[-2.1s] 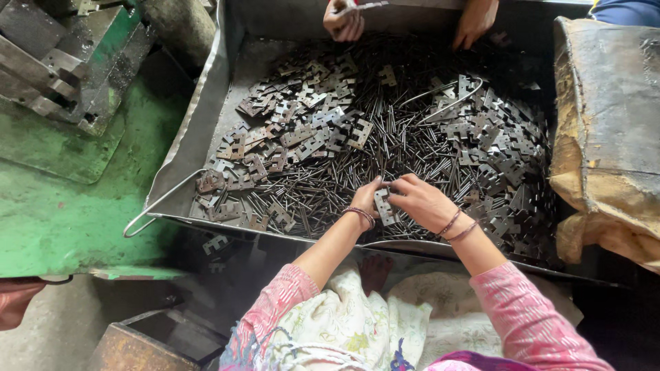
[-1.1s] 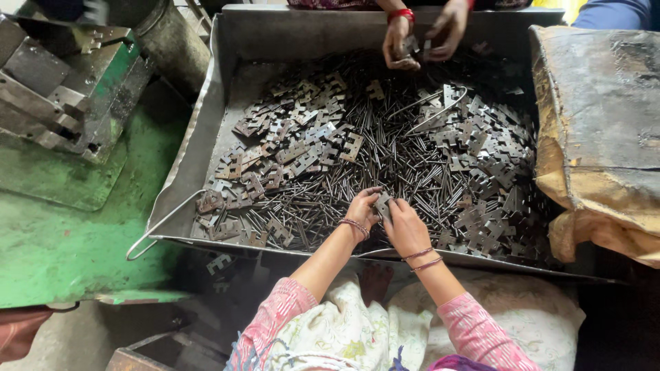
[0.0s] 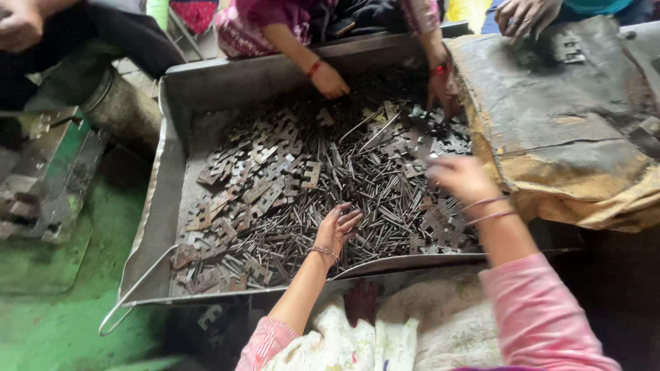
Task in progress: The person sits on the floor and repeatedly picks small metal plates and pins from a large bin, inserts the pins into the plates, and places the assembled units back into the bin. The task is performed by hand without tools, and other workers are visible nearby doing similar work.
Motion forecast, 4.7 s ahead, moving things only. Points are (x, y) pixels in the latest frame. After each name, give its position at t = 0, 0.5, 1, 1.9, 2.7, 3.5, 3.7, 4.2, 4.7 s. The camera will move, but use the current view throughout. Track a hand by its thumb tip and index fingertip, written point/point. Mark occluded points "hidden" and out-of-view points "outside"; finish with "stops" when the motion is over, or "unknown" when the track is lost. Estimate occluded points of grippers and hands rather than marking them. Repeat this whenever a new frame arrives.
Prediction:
dark notched hinge plate: hidden hidden hidden hidden (363, 218) (341, 209) (349, 229) (358, 237) (357, 233)
left hand: (338, 207)/(350, 204) (343, 220)/(345, 214) (277, 207)/(276, 197) (325, 222)/(330, 222) (355, 222)/(358, 211) (342, 215)/(341, 211) (353, 223)/(355, 218) (363, 231)/(365, 231) (360, 228)/(361, 223)

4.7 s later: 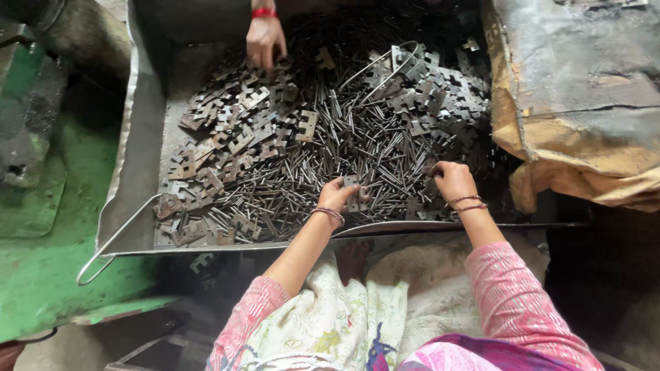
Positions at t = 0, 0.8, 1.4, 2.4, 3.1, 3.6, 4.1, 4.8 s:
dark notched hinge plate: (354, 193) (341, 185) (343, 184) (340, 180) (348, 176) hidden hidden hidden
grey notched hinge plate: hidden (373, 172) (386, 175) (347, 184) (355, 180) hidden hidden hidden
left hand: (357, 188)/(358, 182) (349, 183)/(342, 172) (343, 181)/(342, 169) (336, 174)/(342, 168) (340, 172)/(345, 163) (347, 175)/(351, 168) (244, 174)/(236, 163) (281, 166)/(287, 154)
right hand: (436, 175)/(432, 170) (391, 177)/(384, 164) (393, 191)/(390, 174) (346, 200)/(350, 175) (358, 188)/(357, 166) unknown

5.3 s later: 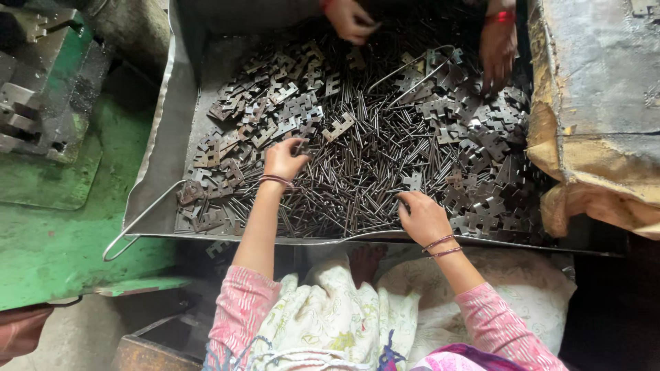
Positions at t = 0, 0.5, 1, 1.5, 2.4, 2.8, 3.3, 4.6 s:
dark notched hinge plate: (301, 147) (329, 158) hidden hidden (365, 179) (353, 181) (353, 179) (360, 186)
silver notched hinge plate: hidden hidden hidden hidden (412, 189) (417, 185) (386, 188) (368, 191)
left hand: (304, 156)/(303, 141) (327, 160)/(332, 153) (350, 182)/(351, 182) (352, 181)/(349, 180) (373, 189)/(366, 170) (364, 182)/(356, 168) (363, 181)/(359, 165) (357, 173)/(363, 167)
right hand: (400, 204)/(398, 195) (399, 203)/(397, 195) (400, 204)/(398, 196) (399, 205)/(397, 195) (421, 200)/(424, 189) (419, 204)/(426, 189) (390, 199)/(397, 183) (367, 206)/(366, 177)

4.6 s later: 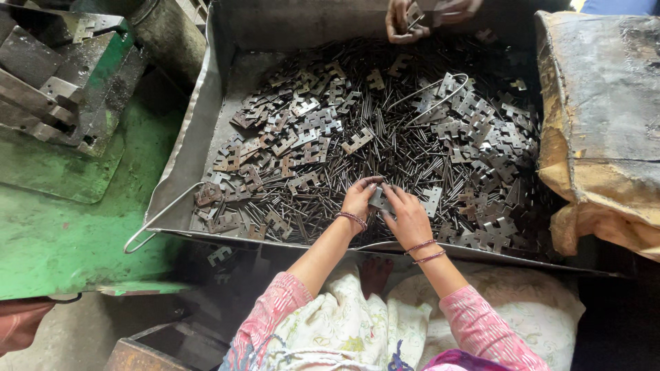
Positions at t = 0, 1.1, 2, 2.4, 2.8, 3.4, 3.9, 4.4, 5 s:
left hand: (374, 184)/(380, 179) (369, 173)/(382, 176) (325, 166)/(325, 161) (302, 185)/(304, 176) (301, 184)/(301, 179) (319, 172)/(314, 163) (364, 180)/(371, 176) (384, 192)/(384, 191) (395, 206)/(396, 194)
right hand: (384, 214)/(385, 186) (597, 113)/(608, 103) (566, 132)/(580, 106) (520, 254)/(514, 211) (472, 245)/(460, 205) (441, 213)/(438, 203) (428, 207)/(427, 198) (427, 209)/(426, 200) (411, 206)/(412, 199)

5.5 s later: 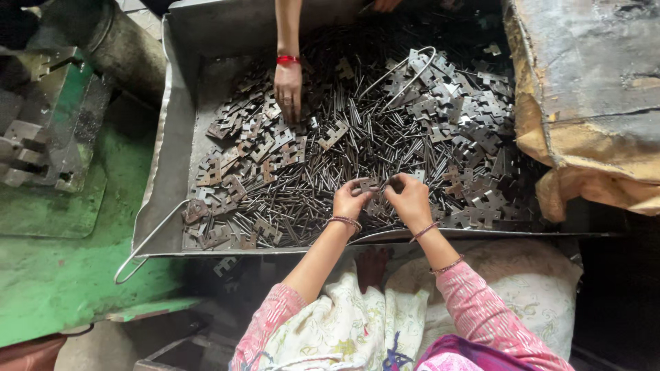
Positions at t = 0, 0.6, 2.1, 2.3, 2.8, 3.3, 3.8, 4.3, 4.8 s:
shiny silver notched hinge plate: (418, 177) (414, 184) (364, 182) (365, 191) hidden hidden hidden hidden hidden
left hand: (370, 194)/(367, 179) (365, 188)/(366, 180) (361, 182)/(364, 169) (362, 177)/(368, 170) (308, 168)/(313, 161) (239, 195)/(225, 189) (260, 173)/(260, 171) (331, 208)/(340, 201) (329, 198)/(329, 198)
right hand: (387, 187)/(392, 183) (414, 186)/(429, 189) (371, 203)/(365, 180) (374, 202)/(367, 183) (466, 116)/(470, 98) (485, 118)/(485, 101) (402, 208)/(399, 195) (406, 207)/(405, 196) (406, 206)/(405, 196)

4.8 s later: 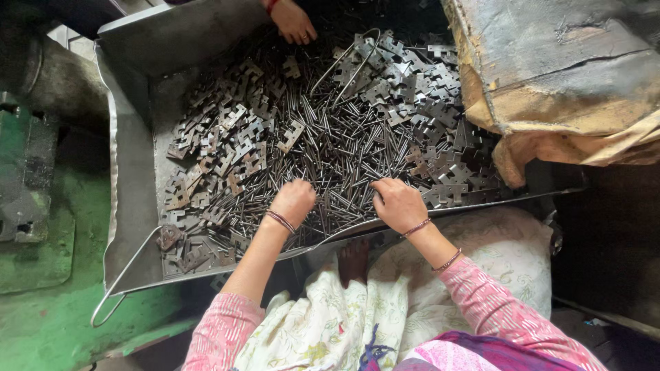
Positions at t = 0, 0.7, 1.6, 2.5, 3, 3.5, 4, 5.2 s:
steel notched hinge plate: hidden (330, 189) (333, 189) (339, 188) (333, 184) (333, 182) (332, 185) (326, 171)
grey notched hinge plate: hidden hidden hidden hidden (354, 173) (351, 182) (344, 184) (333, 168)
left hand: (303, 196)/(303, 196) (328, 186)/(329, 178) (329, 186)/(333, 176) (332, 185)/(336, 175) (329, 184)/(332, 174) (327, 180)/(330, 171) (330, 180)/(336, 171) (335, 177)/(336, 165)
right hand: (376, 193)/(374, 184) (362, 182)/(361, 181) (370, 163)/(376, 160) (387, 165)/(385, 157) (368, 172)/(361, 162) (367, 178)/(363, 176) (340, 174)/(334, 172) (338, 193)/(329, 170)

